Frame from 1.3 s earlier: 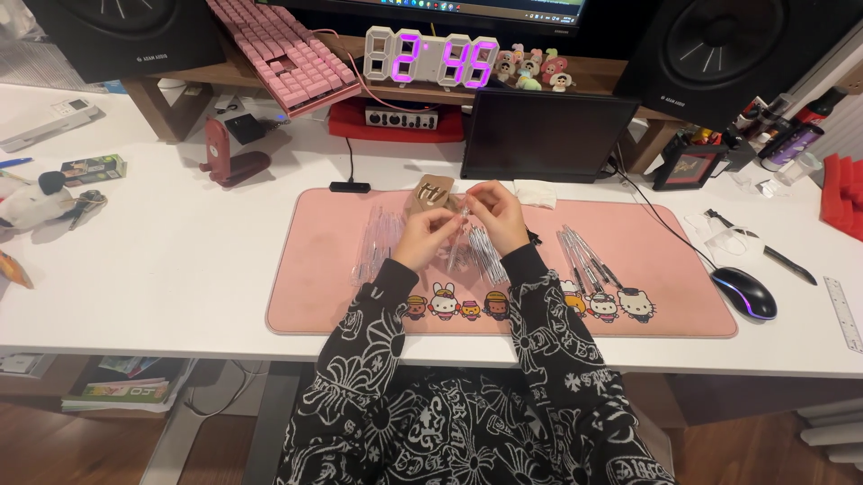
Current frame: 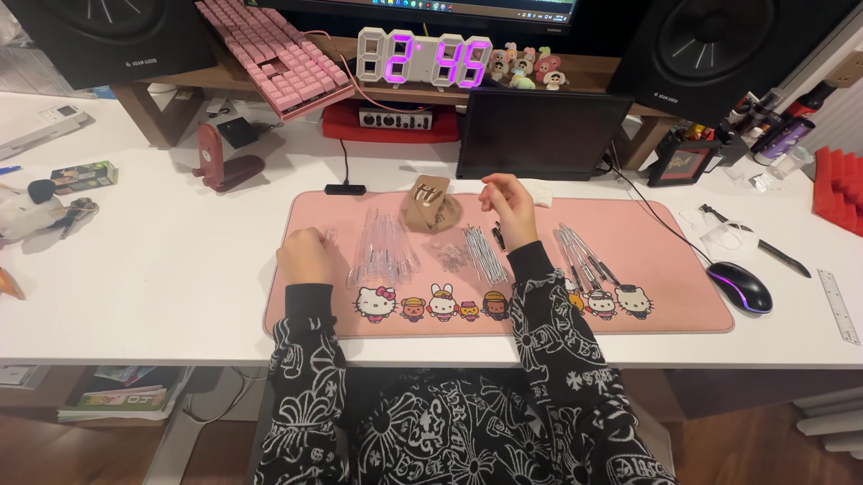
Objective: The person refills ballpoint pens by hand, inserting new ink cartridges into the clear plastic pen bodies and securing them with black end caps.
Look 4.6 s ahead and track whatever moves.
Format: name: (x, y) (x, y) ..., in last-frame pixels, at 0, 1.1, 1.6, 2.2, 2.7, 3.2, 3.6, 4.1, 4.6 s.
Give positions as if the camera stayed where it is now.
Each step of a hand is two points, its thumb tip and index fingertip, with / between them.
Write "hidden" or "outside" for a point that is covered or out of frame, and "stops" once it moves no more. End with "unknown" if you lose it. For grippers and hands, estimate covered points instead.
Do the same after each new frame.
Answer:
clear plastic pen: (330, 242) (321, 262) stops
thin white ink refill: hidden hidden hidden hidden hidden (449, 178) (391, 176) (399, 178) (420, 174)
left hand: (326, 248)/(320, 243) (416, 228)/(409, 232) (421, 236)/(416, 238) (419, 236)/(414, 239) (418, 233)/(413, 236) (444, 217)/(455, 219) (396, 201)/(410, 203) (402, 202)/(415, 205) (429, 196)/(434, 203)
right hand: (490, 184)/(484, 179) (492, 242)/(497, 245) (492, 239)/(497, 241) (489, 237)/(498, 237) (480, 238)/(494, 239) (451, 192)/(448, 188) (441, 181)/(446, 171) (440, 187)/(445, 167) (456, 187)/(451, 179)

